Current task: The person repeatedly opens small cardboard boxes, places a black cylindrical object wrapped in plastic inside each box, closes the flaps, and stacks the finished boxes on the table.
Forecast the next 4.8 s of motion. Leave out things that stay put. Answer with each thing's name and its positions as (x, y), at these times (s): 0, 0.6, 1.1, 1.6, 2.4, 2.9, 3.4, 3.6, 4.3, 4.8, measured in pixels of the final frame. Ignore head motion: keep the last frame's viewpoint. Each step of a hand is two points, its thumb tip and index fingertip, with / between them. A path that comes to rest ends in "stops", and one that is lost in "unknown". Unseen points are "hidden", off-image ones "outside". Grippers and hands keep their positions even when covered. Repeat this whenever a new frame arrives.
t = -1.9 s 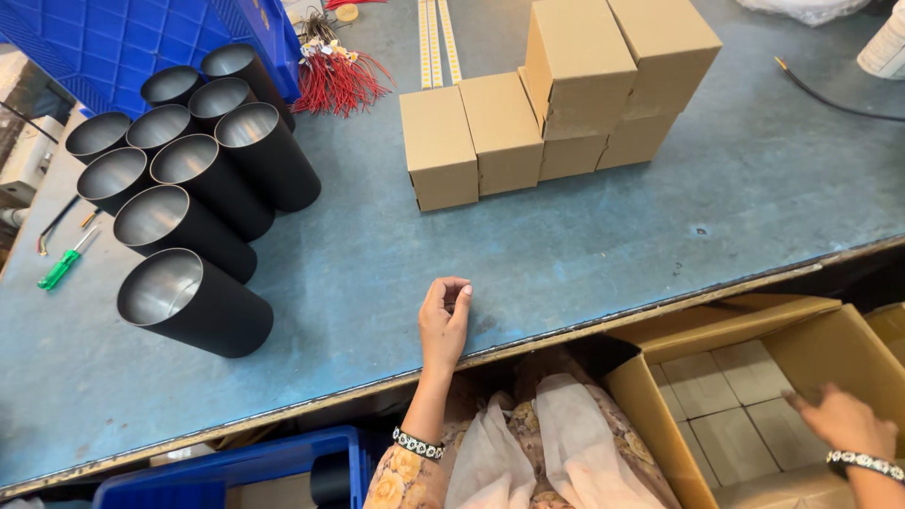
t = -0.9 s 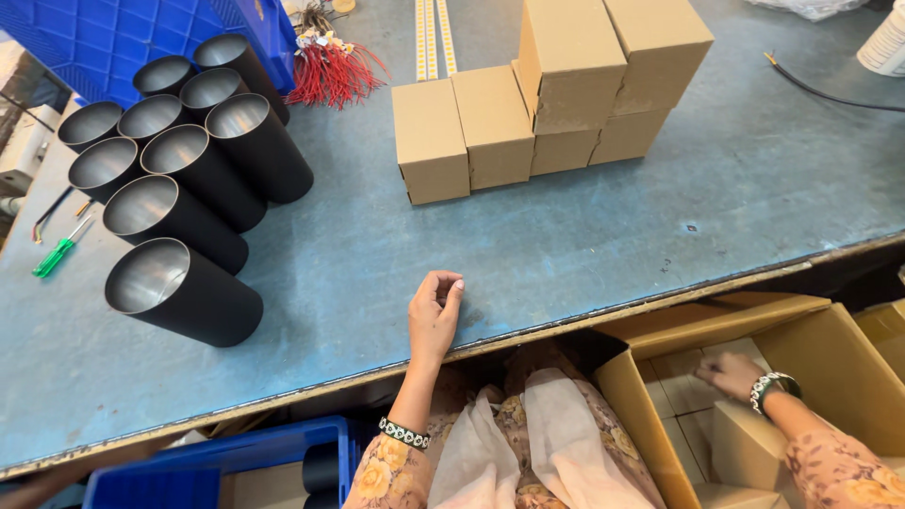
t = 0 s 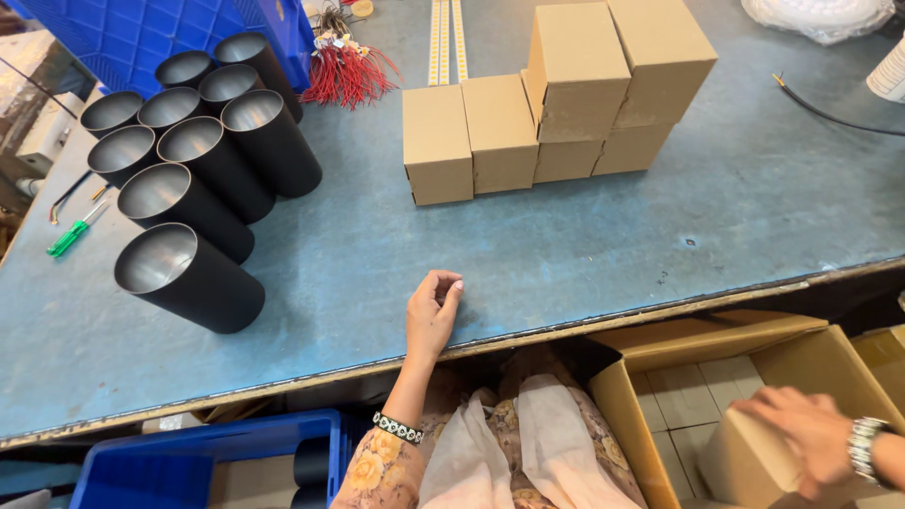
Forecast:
small brown cardboard box: (752, 461) (595, 312) (477, 308) (464, 304) (449, 324) (452, 345) (460, 353) (465, 352) (456, 345) (465, 364)
black metal cylinder: hidden hidden hidden hidden hidden hidden (447, 348) (447, 348) (447, 348) (489, 313)
left hand: (457, 282)/(454, 280) (574, 356)/(494, 242) (507, 321)/(467, 275) (516, 323)/(463, 288) (429, 305)/(406, 283) (473, 330)/(455, 300) (479, 368)/(491, 351) (474, 349)/(473, 301) (436, 229)/(441, 219) (509, 287)/(516, 283)
right hand: (816, 497)/(737, 402) (707, 302)/(663, 260) (538, 286)/(545, 214) (466, 262)/(454, 225) (557, 170)/(514, 139) (560, 310)/(541, 275) (572, 284)/(561, 246) (513, 383)/(493, 324) (514, 343)/(505, 312) (537, 309)/(533, 317)

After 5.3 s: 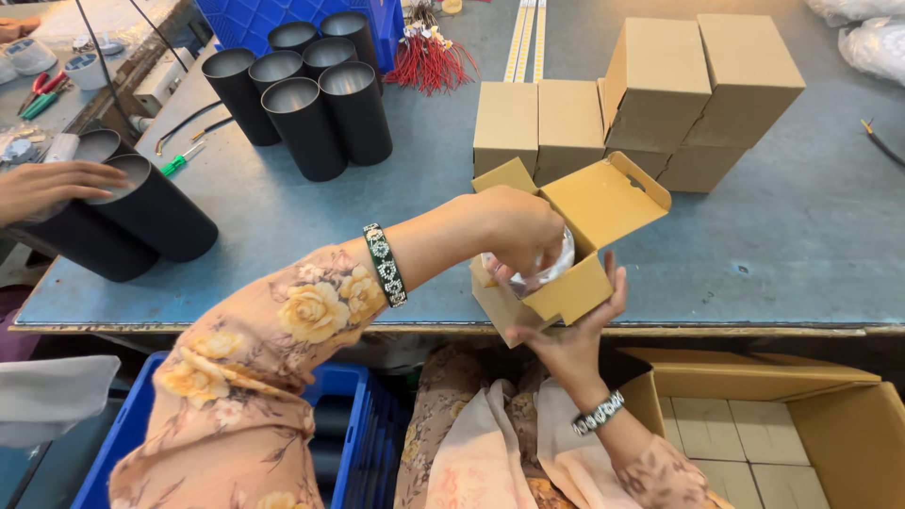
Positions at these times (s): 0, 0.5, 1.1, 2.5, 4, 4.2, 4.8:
small brown cardboard box: (537, 280) (546, 284) (542, 263) (543, 286) (545, 258) (553, 263) (519, 241)
black metal cylinder: (537, 257) (546, 250) (254, 127) hidden hidden hidden hidden
clear plastic bag: (552, 260) (563, 241) (555, 218) (618, 239) hidden hidden hidden
left hand: (521, 273)/(536, 277) (534, 282)/(534, 277) (273, 140)/(227, 108) (571, 291)/(622, 206) (556, 317)/(559, 257) (554, 308)/(557, 263) (505, 300)/(503, 274)
right hand: (511, 335)/(621, 271) (510, 316)/(536, 288) (521, 319)/(547, 289) (527, 320)/(556, 290) (537, 325)/(604, 220) (676, 232)/(671, 171) (522, 244)/(503, 224)

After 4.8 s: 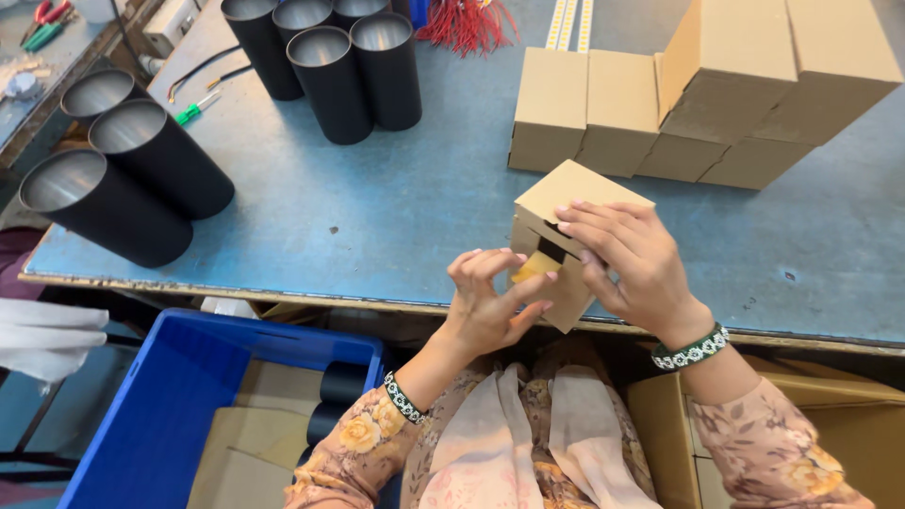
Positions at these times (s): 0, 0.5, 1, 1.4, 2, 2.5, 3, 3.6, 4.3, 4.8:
small brown cardboard box: (577, 243) (571, 241) (575, 235) (581, 237) (580, 245) (646, 26) (659, 61) hidden hidden (632, 52)
small brown cardboard box: hidden hidden hidden hidden hidden hidden hidden outside outside (903, 446)
left hand: (549, 303)/(553, 276) (543, 264)/(521, 229) (557, 254)/(519, 222) (561, 249)/(521, 211) (511, 257)/(501, 242) (516, 254)/(508, 243) (528, 259)/(519, 248) (521, 267)/(515, 262) (512, 265)/(506, 262) (543, 290)/(534, 271)
right hand: (583, 248)/(565, 225) (577, 263)/(578, 235) (557, 281)/(575, 237) (556, 280)/(569, 245) (568, 263)/(552, 185) (642, 82)/(705, 17) (623, 97)/(677, 59) outside outside outside

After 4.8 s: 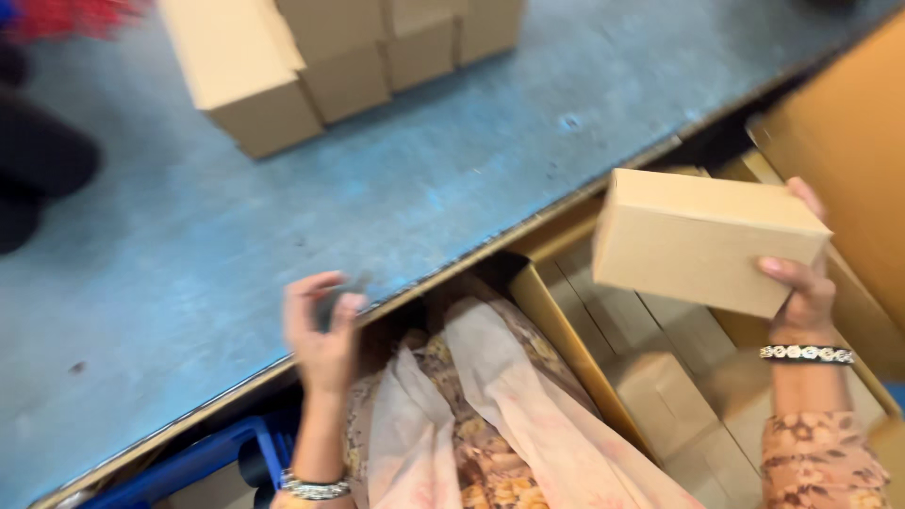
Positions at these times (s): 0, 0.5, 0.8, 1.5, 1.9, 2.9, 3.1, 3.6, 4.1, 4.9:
small brown cardboard box: (707, 240) (334, 216) (321, 169) (320, 177) (327, 234) (331, 229) (327, 231) (318, 244) (319, 239) (308, 243)
left hand: (356, 292)/(335, 279) (400, 285)/(251, 280) (386, 296)/(302, 244) (351, 224)/(291, 205) (304, 252)/(258, 250) (320, 244)/(275, 246) (322, 248)/(274, 249) (312, 263)/(268, 266) (304, 255)/(265, 209) (294, 262)/(220, 212)
right hand: (763, 268)/(768, 203) (457, 179)/(426, 153) (439, 175)/(429, 107) (388, 214)/(248, 133) (365, 272)/(270, 232) (363, 273)/(314, 225) (363, 278)/(315, 232) (338, 303)/(295, 259) (363, 262)/(308, 231) (350, 227)/(344, 223)

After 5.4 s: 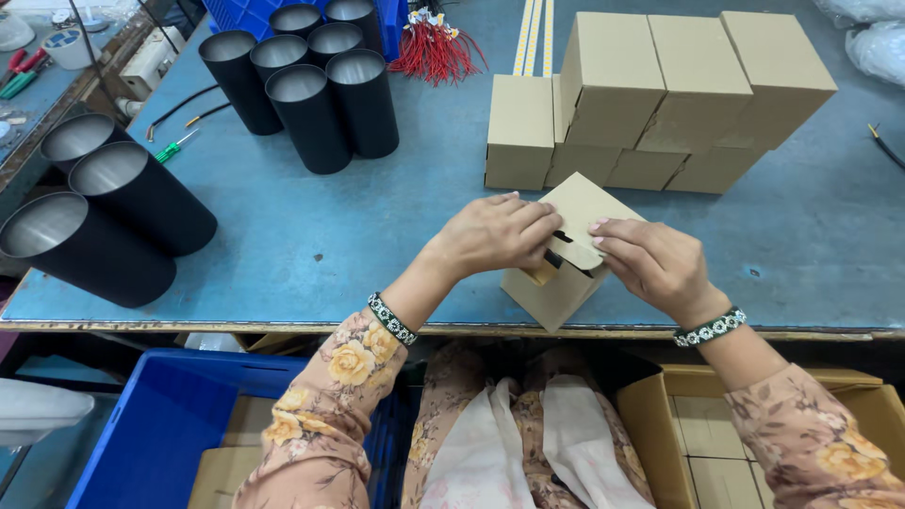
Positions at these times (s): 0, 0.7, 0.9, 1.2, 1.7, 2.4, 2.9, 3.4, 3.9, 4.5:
small brown cardboard box: (566, 252) (579, 262) (579, 258) (579, 268) (574, 272) (577, 275) (571, 272) (582, 294) stops
black metal cylinder: hidden hidden hidden hidden (576, 253) (576, 253) (576, 253) (576, 253) (584, 246) (582, 209)
clear plastic bag: hidden hidden hidden hidden (582, 238) (589, 240) (580, 238) (589, 250) (606, 241) (609, 218)
left hand: (538, 237)/(553, 214) (585, 201)/(567, 126) (576, 230)/(579, 184) (567, 249)/(560, 213) (512, 209)/(530, 200) (553, 215)/(576, 213) (540, 243)/(532, 232) (586, 216)/(587, 221) (568, 270)/(576, 260) (555, 239)/(560, 225)
right hand: (599, 250)/(599, 237) (704, 175)/(710, 170) (668, 180)/(659, 172) (671, 219)/(690, 205) (607, 290)/(624, 236) (655, 255)/(650, 241) (604, 264)/(602, 256) (728, 230)/(732, 224) (653, 271)/(685, 235) (551, 253)/(628, 139)

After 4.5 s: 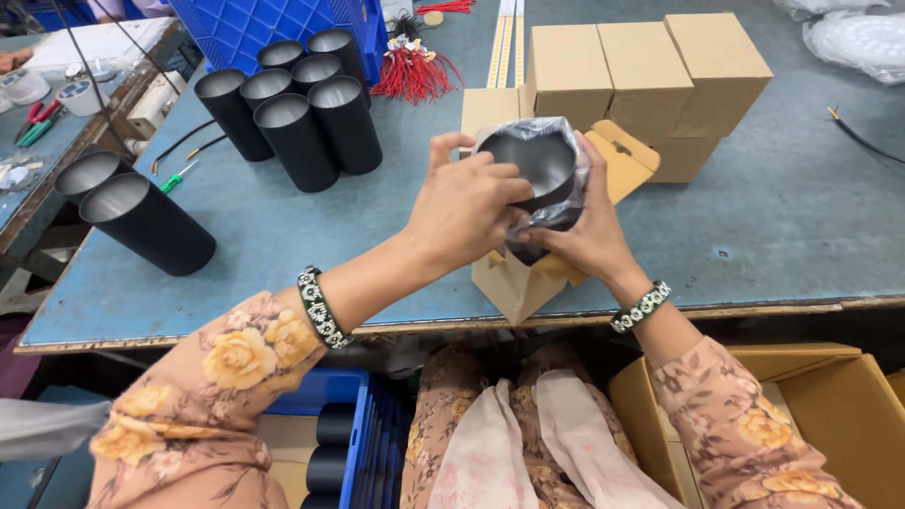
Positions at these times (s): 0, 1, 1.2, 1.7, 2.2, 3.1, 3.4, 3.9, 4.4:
small brown cardboard box: (526, 269) (488, 256) (502, 251) (508, 244) (552, 240) (558, 237) (549, 233) (557, 233) (555, 238)
black metal cylinder: (529, 184) (166, 210) (189, 226) (190, 201) stops
clear plastic bag: (554, 191) (475, 214) (488, 224) (501, 213) (501, 213) hidden hidden hidden hidden
left hand: (518, 220)/(521, 207) (190, 206)/(182, 200) (193, 219)/(187, 215) (431, 216)/(405, 163) (555, 274)/(518, 187) (582, 279)/(568, 229) (544, 279)/(527, 241) (534, 266)/(522, 244) (550, 260)/(505, 230)
right hand: (518, 235)/(581, 127) (508, 255)/(512, 237) (515, 257)/(547, 271) (639, 167)/(637, 169) (604, 199)/(608, 176) (603, 141)/(595, 134) (568, 232)/(546, 193) (549, 256)/(528, 218) (537, 289)/(530, 230)

